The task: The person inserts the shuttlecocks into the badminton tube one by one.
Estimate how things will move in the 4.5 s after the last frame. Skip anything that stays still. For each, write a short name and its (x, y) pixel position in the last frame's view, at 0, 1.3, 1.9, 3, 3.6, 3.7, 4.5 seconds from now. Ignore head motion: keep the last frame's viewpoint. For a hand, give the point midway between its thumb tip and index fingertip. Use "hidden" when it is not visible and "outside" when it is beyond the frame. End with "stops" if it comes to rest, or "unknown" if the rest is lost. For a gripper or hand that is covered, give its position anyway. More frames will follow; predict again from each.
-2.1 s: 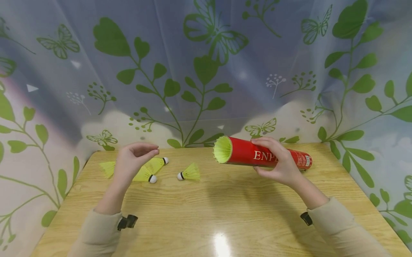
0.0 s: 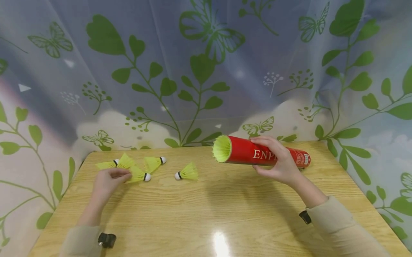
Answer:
yellow shuttlecock: (138, 175) (159, 157) (176, 140) (217, 145) (220, 146) (220, 146) (221, 148)
left hand: (135, 171) (152, 157) (167, 143) (207, 147) (213, 149) (214, 148) (221, 152)

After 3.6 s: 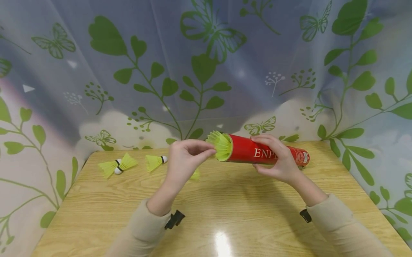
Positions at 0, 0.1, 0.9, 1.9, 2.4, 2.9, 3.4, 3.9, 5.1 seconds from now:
left hand: (215, 149) (215, 148) (222, 152) (229, 155) (215, 148) (183, 145) (161, 152) (152, 160) (154, 163)

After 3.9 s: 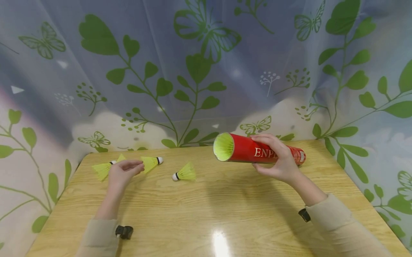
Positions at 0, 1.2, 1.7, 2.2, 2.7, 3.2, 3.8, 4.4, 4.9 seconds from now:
yellow shuttlecock: (152, 163) (153, 163) (154, 166) (156, 165) (164, 160) (174, 147) (193, 140) (214, 143) (218, 146)
left hand: (147, 161) (149, 165) (148, 164) (149, 162) (156, 158) (164, 147) (180, 140) (201, 141) (212, 146)

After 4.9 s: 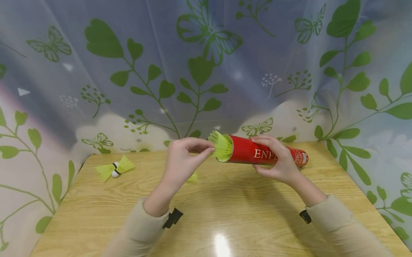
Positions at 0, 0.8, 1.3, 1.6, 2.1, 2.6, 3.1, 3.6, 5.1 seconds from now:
left hand: (214, 147) (221, 150) (225, 152) (226, 153) (227, 155) (226, 157) (207, 151) (173, 150) (114, 169)

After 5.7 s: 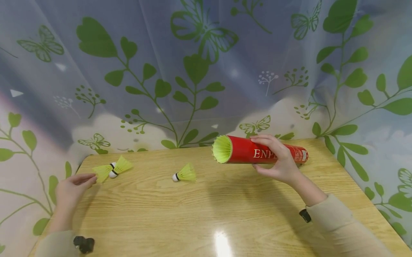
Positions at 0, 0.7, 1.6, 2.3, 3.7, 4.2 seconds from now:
yellow shuttlecock: (104, 171) (104, 171) (100, 171) (105, 160) (167, 143) (191, 146)
left hand: (102, 173) (103, 172) (98, 172) (102, 162) (160, 147) (181, 148)

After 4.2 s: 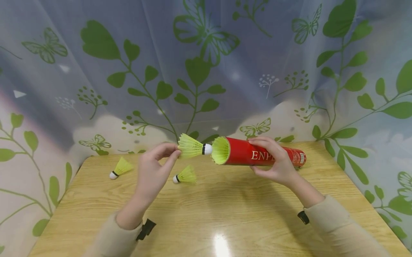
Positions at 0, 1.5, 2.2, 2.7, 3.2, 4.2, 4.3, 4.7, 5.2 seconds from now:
yellow shuttlecock: (194, 147) (218, 150) (219, 151) stops
left hand: (182, 149) (216, 154) (222, 155) (224, 157) (222, 158) (170, 148) (164, 147) (146, 149) (134, 154)

